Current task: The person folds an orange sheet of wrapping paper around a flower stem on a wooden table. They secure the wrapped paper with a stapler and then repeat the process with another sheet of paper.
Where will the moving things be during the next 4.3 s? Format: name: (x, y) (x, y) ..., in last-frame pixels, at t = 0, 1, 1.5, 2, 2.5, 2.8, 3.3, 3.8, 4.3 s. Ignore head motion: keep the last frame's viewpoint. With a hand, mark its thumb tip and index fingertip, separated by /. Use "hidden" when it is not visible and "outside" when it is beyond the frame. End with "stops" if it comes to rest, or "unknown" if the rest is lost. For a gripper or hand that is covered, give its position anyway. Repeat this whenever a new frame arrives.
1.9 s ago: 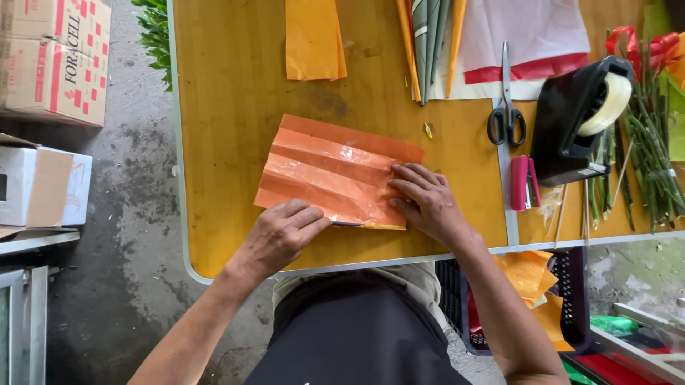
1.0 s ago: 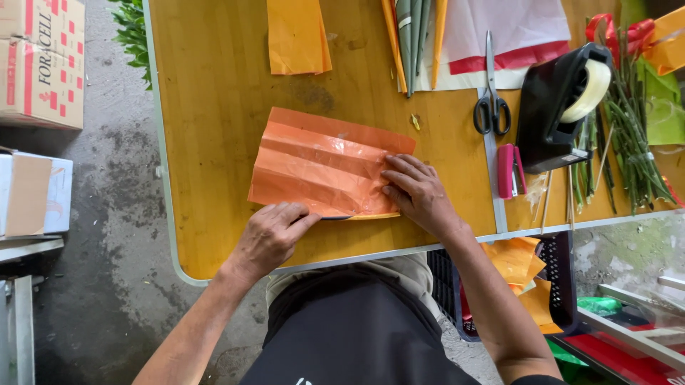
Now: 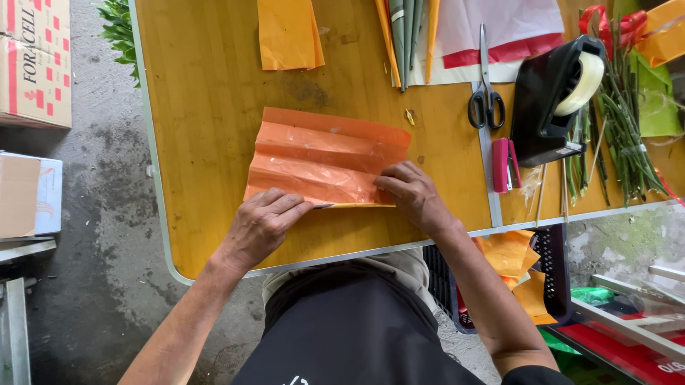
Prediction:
thin dark flower stem: (322, 206) (314, 205) (311, 201) (306, 197) (291, 195) (289, 192) (283, 191) (274, 199) (265, 200)
left hand: (288, 208)/(307, 206) (292, 205)/(299, 209) (284, 205)/(296, 205) (277, 200)/(291, 201) (264, 193)/(265, 198) (265, 192)/(268, 194) (265, 192)/(265, 187) (262, 204)/(260, 204) (253, 197)/(258, 195)
right hand: (382, 182)/(376, 186) (385, 216)/(388, 196) (386, 199)/(388, 197) (386, 198)/(389, 194) (387, 195)/(389, 193) stops

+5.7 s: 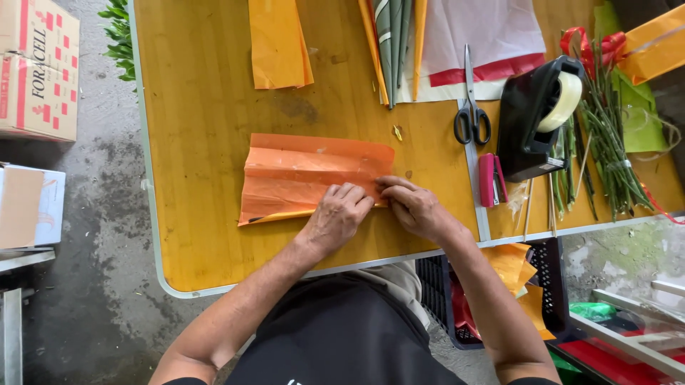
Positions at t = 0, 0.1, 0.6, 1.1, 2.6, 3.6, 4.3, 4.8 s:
left hand: (364, 206)/(365, 208) (363, 205)/(364, 207) (364, 204)/(367, 207) (366, 202)/(367, 207) (367, 196)/(369, 199) (272, 196)/(277, 197) (372, 196)/(371, 194) (364, 187)/(366, 188)
right hand: (392, 198)/(382, 195) (383, 204)/(381, 198) (382, 204)/(379, 199) (381, 203)/(378, 197) (380, 198)/(379, 191) (375, 193)/(376, 190) (378, 189)/(378, 187) (382, 186)/(382, 183)

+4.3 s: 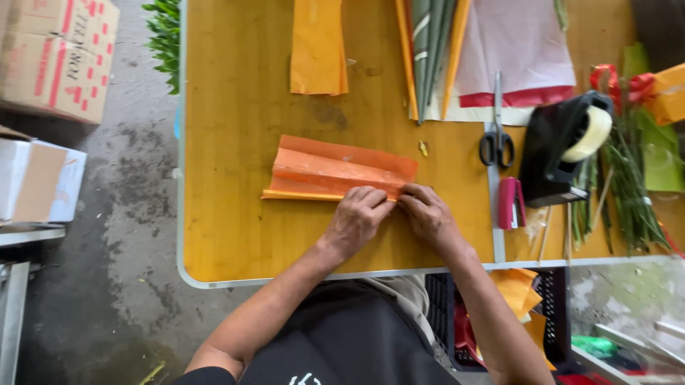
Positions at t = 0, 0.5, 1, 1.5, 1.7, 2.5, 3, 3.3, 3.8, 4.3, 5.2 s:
left hand: (392, 209)/(391, 207) (385, 199)/(387, 200) (386, 200)/(388, 203) (387, 195)/(387, 200) (387, 197)/(387, 199) (384, 198)/(385, 200) (385, 200)/(388, 199) (387, 198)/(387, 201) (386, 198)/(389, 199) (390, 194)/(392, 192) (389, 189)/(389, 189)
right hand: (399, 203)/(399, 200) (403, 200)/(404, 197) (401, 199)/(401, 196) (399, 196)/(400, 194) (403, 196)/(401, 196) (399, 205)/(396, 198) (397, 199)/(401, 198) (401, 197)/(401, 196) (403, 195)/(402, 194) (401, 193)/(400, 190) (401, 192)/(401, 186)

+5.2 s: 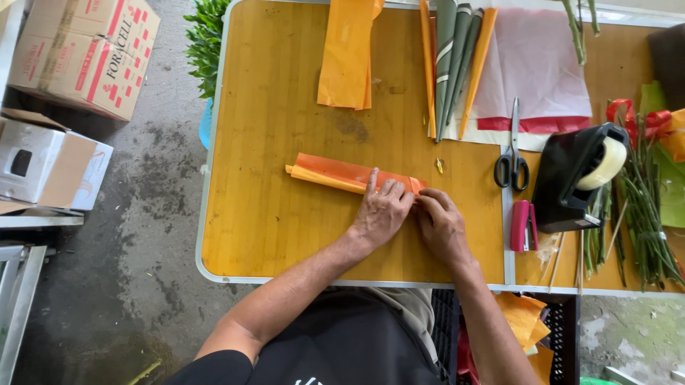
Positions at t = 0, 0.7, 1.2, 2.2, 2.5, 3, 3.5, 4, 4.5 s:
orange wrapping paper sheet: (355, 180) (356, 177) (356, 179) (354, 174) (349, 179) (425, 142) (406, 155) (369, 124) (347, 134)
left hand: (404, 201)/(404, 201) (406, 196)/(407, 198) (407, 194)/(408, 194) (413, 193)/(408, 194) (409, 198)/(405, 202) (436, 208)/(422, 177) (399, 215)/(410, 203) (391, 192)/(394, 183) (370, 200)/(370, 197)
right hand: (416, 205)/(417, 200) (418, 202)/(419, 199) (416, 202)/(419, 198) (413, 204)/(418, 197) (417, 213)/(417, 205) (422, 221)/(417, 211) (392, 229)/(388, 211) (378, 225)/(396, 212) (369, 229)/(369, 222)

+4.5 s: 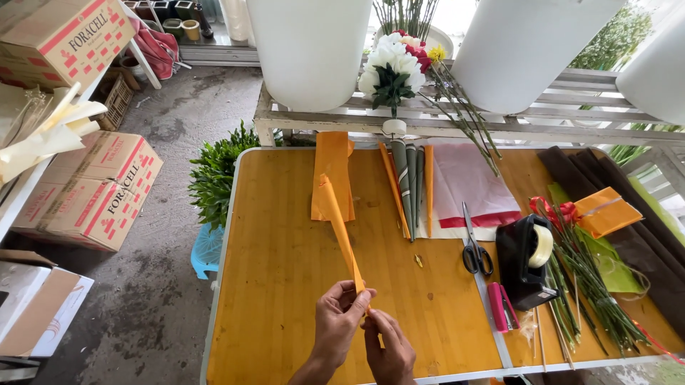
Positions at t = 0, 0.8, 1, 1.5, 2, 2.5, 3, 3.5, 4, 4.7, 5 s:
orange wrapping paper sheet: (344, 241) (345, 235) (347, 237) (375, 234) (363, 235) (345, 246) (317, 304) (332, 336) (366, 351) (344, 339) (409, 277)
left hand: (368, 292)/(368, 289) (368, 288)/(370, 286) (372, 287)/(370, 285) (385, 300)/(385, 287) (387, 298)/(385, 293) (380, 309)/(381, 302) (392, 349)/(393, 337) (418, 358)/(418, 352) (424, 370)/(425, 363) (411, 363)/(410, 357) (480, 320)/(476, 310)
right hand: (371, 319)/(370, 312) (370, 311)/(368, 301) (370, 311)/(370, 297) (374, 315)/(377, 302) (377, 315)/(378, 305) (382, 318)/(374, 315) (406, 341)/(397, 348) (434, 354)/(427, 347) (439, 358)/(433, 363) (547, 278)/(546, 277) (560, 275)/(555, 279)

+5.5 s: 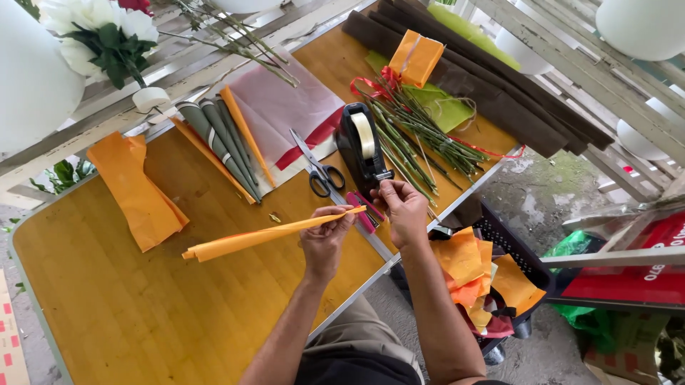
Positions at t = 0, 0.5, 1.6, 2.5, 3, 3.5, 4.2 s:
orange wrapping paper sheet: (274, 232) (286, 242) (228, 352) outside outside outside outside
left hand: (353, 213)/(347, 211) (360, 212)/(357, 209) (300, 315)/(294, 314) (189, 381)/(207, 348) (190, 377)/(210, 355) (210, 366)/(213, 347) (197, 373)/(179, 380)
right hand: (383, 180)/(380, 184) (384, 186)/(385, 185) (383, 189)/(385, 187) (248, 308)/(241, 310) (247, 308)/(245, 312) (243, 315)/(242, 319) (222, 348)/(229, 310)

